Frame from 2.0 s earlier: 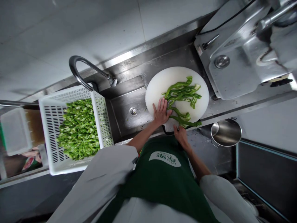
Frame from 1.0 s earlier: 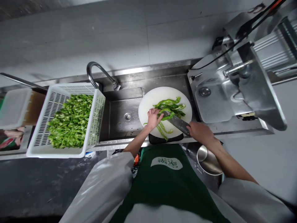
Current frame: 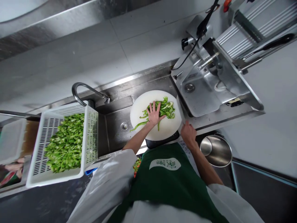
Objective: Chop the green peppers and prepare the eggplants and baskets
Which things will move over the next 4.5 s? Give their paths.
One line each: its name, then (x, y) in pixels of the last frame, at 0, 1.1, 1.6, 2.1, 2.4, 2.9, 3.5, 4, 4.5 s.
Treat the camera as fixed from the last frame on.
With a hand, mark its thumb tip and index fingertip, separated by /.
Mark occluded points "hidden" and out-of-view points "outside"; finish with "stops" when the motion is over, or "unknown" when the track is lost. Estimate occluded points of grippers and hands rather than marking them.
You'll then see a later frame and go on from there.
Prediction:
steel cleaver with black handle: (181, 111) (177, 109) (176, 109) (164, 104) (160, 102) (158, 104) (174, 114) (170, 112) hidden
bunch of cut green peppers: (160, 111) (162, 110) (159, 116) (159, 116) stops
left hand: (164, 114)/(159, 103) (164, 112)/(159, 99) (160, 120)/(157, 109) (159, 120)/(154, 111) (159, 121)/(154, 111) (158, 121)/(153, 112) (162, 121)/(155, 109) (161, 119)/(151, 113) (161, 121)/(149, 113)
right hand: (185, 125)/(185, 124) (182, 124)/(181, 120) (182, 122)/(182, 121) (176, 109)/(176, 109) (172, 109)/(173, 109) (169, 111)/(171, 112) (181, 126)/(181, 127) (175, 127)/(176, 128) unknown

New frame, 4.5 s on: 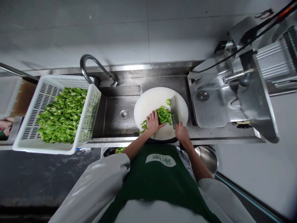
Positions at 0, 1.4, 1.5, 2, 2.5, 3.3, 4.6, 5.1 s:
steel cleaver with black handle: hidden (167, 107) (167, 107) (169, 107) (163, 105) (163, 105) (159, 114) (157, 116)
left hand: (165, 122)/(155, 110) (160, 122)/(156, 113) (159, 122)/(155, 114) (159, 122)/(155, 114) (159, 121)/(156, 113) (152, 121)/(153, 120) (159, 128)/(153, 117) (155, 127)/(149, 118)

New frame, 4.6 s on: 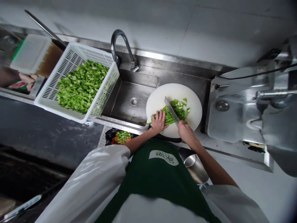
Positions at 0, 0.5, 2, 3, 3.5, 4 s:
steel cleaver with black handle: (172, 111) (170, 112) (166, 109) (161, 110) (157, 110) (164, 108)
left hand: (168, 124)/(165, 112) (165, 123)/(161, 112) (164, 123)/(157, 110) (160, 124)/(159, 118) (158, 124)/(157, 120) (160, 121)/(160, 120)
right hand: (178, 125)/(179, 125) (178, 125)/(179, 126) (174, 123)/(176, 123) (167, 122)/(169, 123) (166, 123)/(168, 123) (169, 121)/(171, 122)

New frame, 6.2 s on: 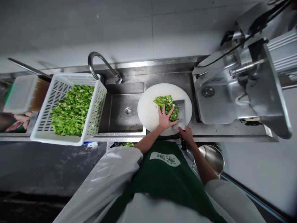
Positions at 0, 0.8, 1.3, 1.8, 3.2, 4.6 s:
steel cleaver with black handle: (180, 114) (174, 110) (84, 116) (135, 100) (166, 111) hidden
bunch of cut green peppers: (167, 107) (168, 107) (63, 105) (146, 105) (163, 102) hidden
left hand: (178, 121)/(173, 108) (177, 118)/(173, 106) (81, 104)/(63, 99) (68, 117)/(64, 112) (169, 114)/(168, 105) (153, 94)/(157, 93)
right hand: (177, 127)/(182, 131) (168, 126)/(170, 130) (88, 120)/(89, 120) (134, 114)/(142, 120) (163, 120)/(163, 125) unknown

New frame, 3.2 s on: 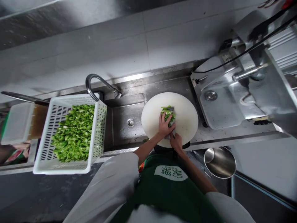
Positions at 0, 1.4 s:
left hand: (175, 124)/(172, 115) (155, 107)/(159, 105)

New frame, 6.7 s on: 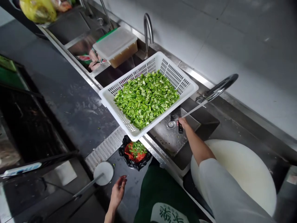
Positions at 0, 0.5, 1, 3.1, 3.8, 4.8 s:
steel cleaver with black handle: (176, 115) (174, 115) (194, 129) (232, 157) (233, 140) (263, 172)
round white cutting board: (234, 180) (234, 180) (234, 180) (235, 162) (234, 142) (233, 145)
curved steel faucet: (225, 84) (225, 84) (225, 84) (225, 84) (225, 84) (244, 80)
left hand: (126, 177)/(126, 177) (129, 171)/(130, 169) (141, 163)/(142, 162) (204, 141)/(197, 136) (197, 105)/(193, 102) (246, 103)/(244, 103)
right hand: (176, 117)/(176, 119) (180, 126)/(178, 120) (207, 149)/(205, 142) (246, 191)/(241, 187) (242, 172)/(244, 168) (262, 193)/(248, 191)

